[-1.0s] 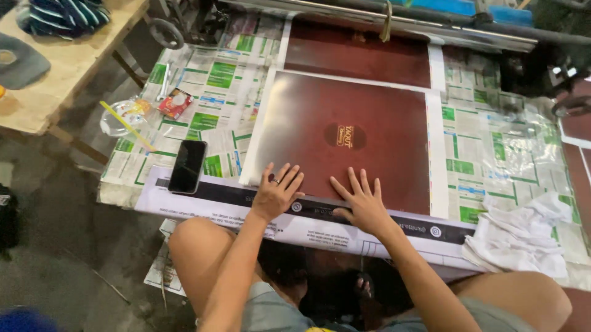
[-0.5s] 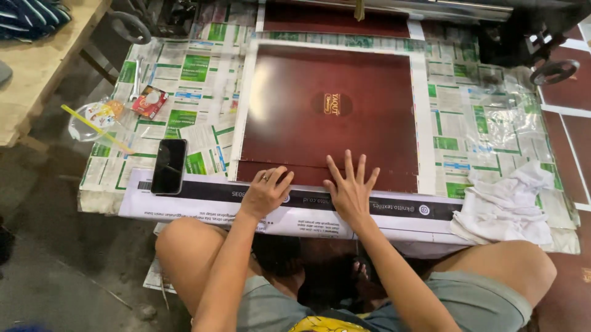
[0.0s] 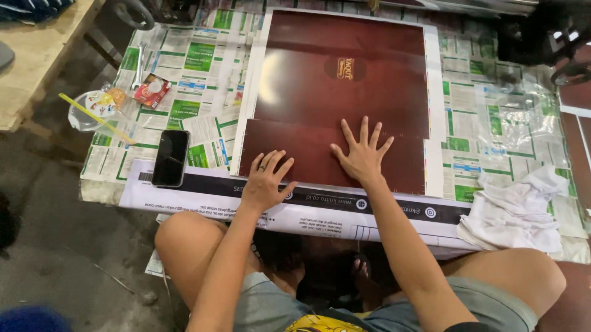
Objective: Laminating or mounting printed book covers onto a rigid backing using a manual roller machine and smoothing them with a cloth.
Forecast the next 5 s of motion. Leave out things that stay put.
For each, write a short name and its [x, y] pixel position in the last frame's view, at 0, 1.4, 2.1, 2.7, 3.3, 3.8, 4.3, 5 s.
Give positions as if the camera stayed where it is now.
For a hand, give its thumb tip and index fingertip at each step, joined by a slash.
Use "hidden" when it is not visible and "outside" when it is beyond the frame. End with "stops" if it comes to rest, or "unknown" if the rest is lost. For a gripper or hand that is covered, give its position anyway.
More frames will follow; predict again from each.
maroon printed cover sheet: [344, 69] [341, 9] [341, 9] hidden hidden hidden hidden hidden
maroon printed cover sheet: [332, 155] [321, 125] [345, 94] [342, 47] [342, 26] [354, 12] stops
maroon printed cover sheet: hidden hidden hidden [332, 126] [332, 126] [332, 120] [350, 101] [351, 52]
left hand: [295, 182]/[290, 159] [291, 179]/[287, 159] [299, 181]/[293, 163] [296, 183]/[290, 160] [298, 185]/[290, 162] [298, 180]/[292, 160] [286, 169]/[276, 156] [279, 168]/[268, 157]
right hand: [331, 147]/[344, 121] [338, 185]/[332, 157] [336, 176]/[348, 147] [339, 123]/[351, 94] [341, 105]/[354, 77] [337, 187]/[337, 158] [352, 164]/[352, 146] [341, 130]/[353, 103]

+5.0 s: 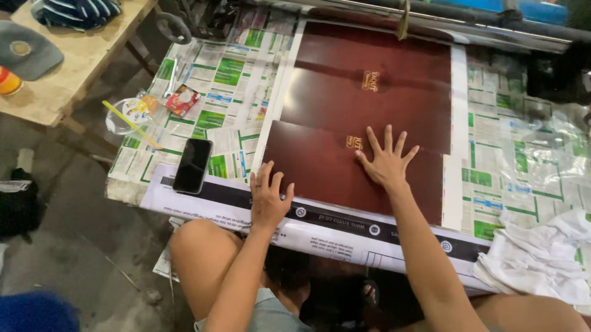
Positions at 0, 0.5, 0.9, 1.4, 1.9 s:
maroon printed cover sheet: [370, 82] [365, 61] [369, 50] [369, 50] hidden
maroon printed cover sheet: [355, 157] [355, 157] [355, 157] [349, 148] [354, 127]
left hand: [291, 187]/[281, 176] [307, 205]/[294, 174] [305, 204]/[295, 179] [305, 199]/[294, 171] [299, 192]/[291, 167]
right hand: [356, 156]/[370, 130] [357, 131]/[370, 106] [345, 150]/[361, 122] [366, 208]/[360, 189] [355, 209]/[366, 183]

